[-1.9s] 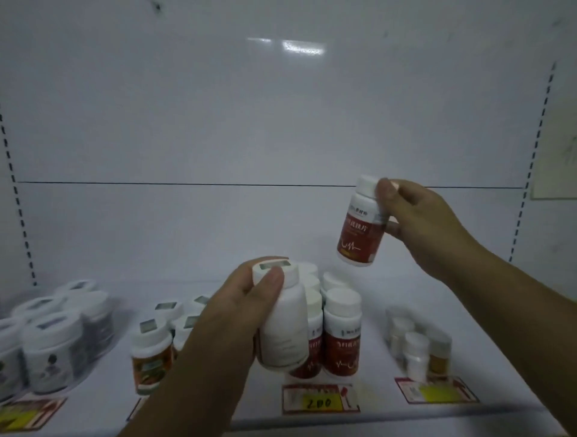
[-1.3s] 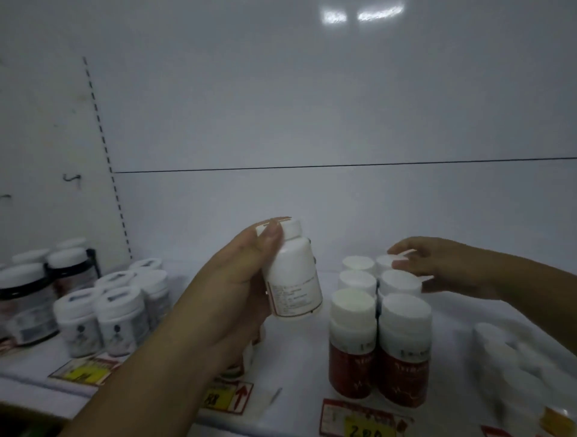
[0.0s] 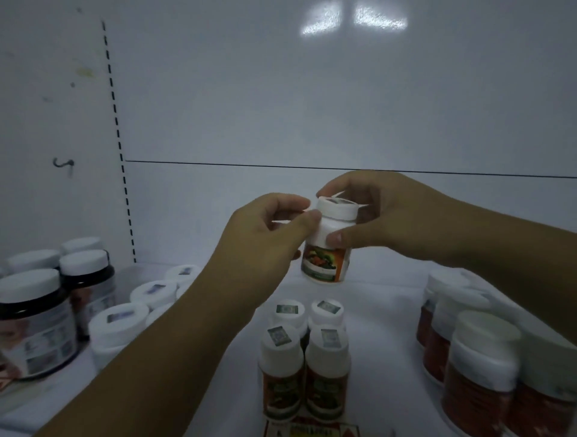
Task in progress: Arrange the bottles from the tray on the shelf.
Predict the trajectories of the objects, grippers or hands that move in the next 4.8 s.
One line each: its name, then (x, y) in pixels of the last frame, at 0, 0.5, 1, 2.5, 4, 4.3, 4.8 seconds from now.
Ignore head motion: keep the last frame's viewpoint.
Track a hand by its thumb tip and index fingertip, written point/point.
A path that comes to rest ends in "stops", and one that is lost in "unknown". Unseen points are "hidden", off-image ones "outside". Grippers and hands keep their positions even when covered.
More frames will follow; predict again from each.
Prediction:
white bottle with orange and green label: (328, 241) (290, 282) (293, 293) (297, 299) stops
left hand: (308, 207)/(312, 198) (273, 313)/(267, 288) (297, 324)/(296, 294) (310, 388)/(306, 302) (142, 346)/(132, 263) (155, 352)/(151, 271) (147, 283)/(178, 283)
right hand: (324, 239)/(313, 197) (287, 295)/(276, 269) (289, 295)/(280, 294) (352, 307)/(327, 302) (209, 281)/(197, 279) (212, 286)/(187, 288) (160, 250)/(170, 254)

